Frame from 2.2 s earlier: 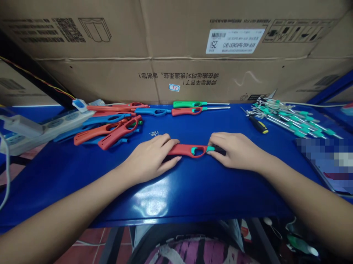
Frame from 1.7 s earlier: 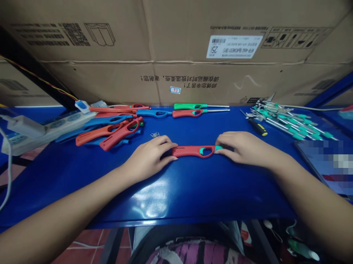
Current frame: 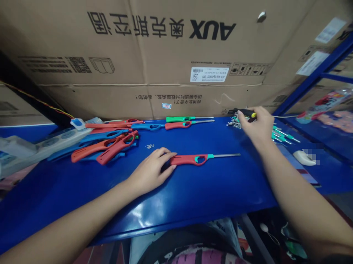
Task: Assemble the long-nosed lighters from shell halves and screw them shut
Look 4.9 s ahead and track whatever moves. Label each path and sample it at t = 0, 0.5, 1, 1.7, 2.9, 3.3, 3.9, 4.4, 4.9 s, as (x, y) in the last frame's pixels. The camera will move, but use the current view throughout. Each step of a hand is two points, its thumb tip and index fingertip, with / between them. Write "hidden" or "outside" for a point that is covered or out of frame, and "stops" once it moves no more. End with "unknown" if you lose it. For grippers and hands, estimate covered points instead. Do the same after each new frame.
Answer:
black and yellow screwdriver: (245, 114) (171, 129) (164, 134) (188, 135) (194, 141) (191, 144) (178, 147) (186, 141) (187, 142)
small screw: hidden hidden hidden (167, 145) (175, 165) (178, 172) (181, 176) (178, 163) (177, 161)
left hand: (175, 166)/(179, 156) (177, 172)/(183, 160) (176, 172)/(183, 160) (180, 174)/(185, 159) (178, 167)/(178, 168) (181, 175)/(182, 177) (184, 181)/(185, 182) (184, 176)/(182, 154) (180, 173)/(183, 161)
right hand: (239, 112)/(242, 112) (172, 125)/(177, 125) (167, 130)/(171, 130) (196, 126)/(198, 127) (199, 133)/(203, 130) (194, 140)/(199, 133) (184, 164)/(182, 130) (189, 151)/(201, 122) (188, 152)/(200, 125)

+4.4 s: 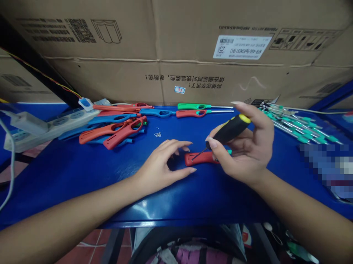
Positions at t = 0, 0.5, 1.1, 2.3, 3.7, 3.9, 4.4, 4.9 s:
black and yellow screwdriver: (221, 136) (218, 137) (215, 140) (200, 138) (207, 140) (201, 138) (214, 141) (204, 136)
left hand: (195, 173)/(195, 147) (191, 168)/(194, 154) (191, 169)/(196, 155) (192, 172)/(192, 164) stops
right hand: (207, 145)/(233, 108) (204, 147)/(227, 113) (205, 149)/(224, 120) (205, 137)/(193, 117) (205, 141)/(194, 121) (208, 136)/(193, 114) (204, 148)/(196, 125) (211, 133)/(198, 112)

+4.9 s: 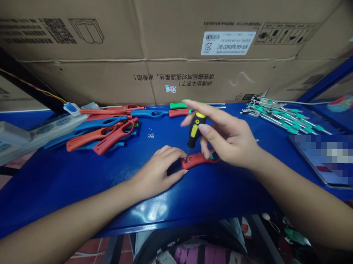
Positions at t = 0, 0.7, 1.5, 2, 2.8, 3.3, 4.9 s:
black and yellow screwdriver: (194, 135) (194, 141) (197, 140) (204, 141) (200, 144) (199, 148) (264, 96)
right hand: (200, 131)/(185, 111) (197, 139)/(183, 121) (197, 137)/(182, 119) (198, 143)/(184, 126) (204, 146)/(181, 133) (199, 147)/(179, 139) (252, 98)/(250, 94)

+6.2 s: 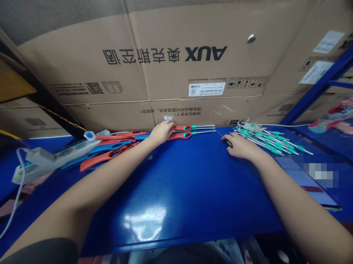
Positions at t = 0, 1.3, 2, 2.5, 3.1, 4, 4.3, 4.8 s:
black and yellow screwdriver: (228, 142) (236, 140) stops
blue lighter shell half: (142, 137) (142, 137) (155, 136) (158, 128) (200, 170) (184, 167) stops
left hand: (175, 132)/(175, 126) (180, 139)/(180, 133) (158, 135)/(156, 133) (156, 131)/(154, 133) (196, 179)/(194, 178) (175, 174)/(178, 162) stops
right hand: (228, 147)/(222, 141) (204, 147)/(202, 139) (204, 148)/(201, 140) (202, 147)/(199, 140) (200, 175)/(195, 169) (198, 175)/(199, 170) stops

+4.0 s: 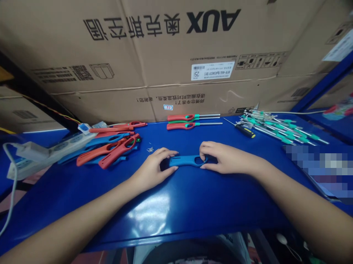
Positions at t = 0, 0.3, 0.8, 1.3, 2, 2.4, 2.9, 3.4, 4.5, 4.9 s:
blue lighter shell half: (187, 160) (186, 161) (186, 160) (191, 149) (195, 176) (193, 178) (190, 172) (191, 171) (191, 170) (184, 172)
blue lighter shell half: (187, 164) (186, 164) (187, 164) (188, 161) (188, 159) (187, 158) (186, 158) (187, 158) (183, 156) (183, 156)
metal lighter nozzle with wires: hidden hidden hidden hidden hidden hidden hidden hidden (262, 117) (215, 124)
left hand: (177, 167)/(180, 154) (176, 168)/(180, 154) (177, 168)/(179, 154) (176, 167)/(176, 154) (178, 167)/(179, 156) (180, 176)/(183, 167) (175, 170)/(181, 168) (175, 168)/(180, 165) (175, 177)/(179, 169) (169, 161)/(168, 143)
right hand: (202, 168)/(203, 163) (202, 167)/(203, 163) (202, 168)/(204, 163) (205, 144)/(208, 147) (206, 168)/(216, 168) (205, 166)/(201, 165) (202, 165)/(200, 164) (203, 158)/(198, 156) (260, 118)/(262, 118) (218, 132)/(218, 130)

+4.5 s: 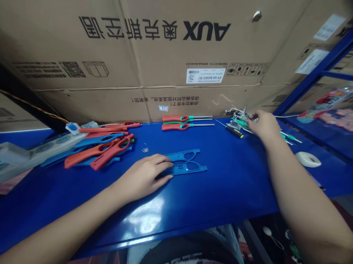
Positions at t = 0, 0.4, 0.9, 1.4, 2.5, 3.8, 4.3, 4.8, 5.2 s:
metal lighter nozzle with wires: (249, 119) (209, 125) (186, 164) (185, 166) (187, 171) (203, 159) (203, 161) (201, 165) (201, 166)
left hand: (171, 175)/(175, 168) (167, 160)/(165, 142) (173, 170)/(175, 162) (173, 171)/(176, 167) (179, 177)/(180, 173) (173, 175)/(178, 164) stops
right hand: (247, 120)/(249, 120) (212, 132)/(211, 130) (192, 166)/(186, 164) (191, 168)/(185, 167) (187, 176)/(185, 173) (201, 163)/(213, 161) (201, 166)/(212, 164) (201, 162)/(212, 167) (202, 165)/(209, 168)

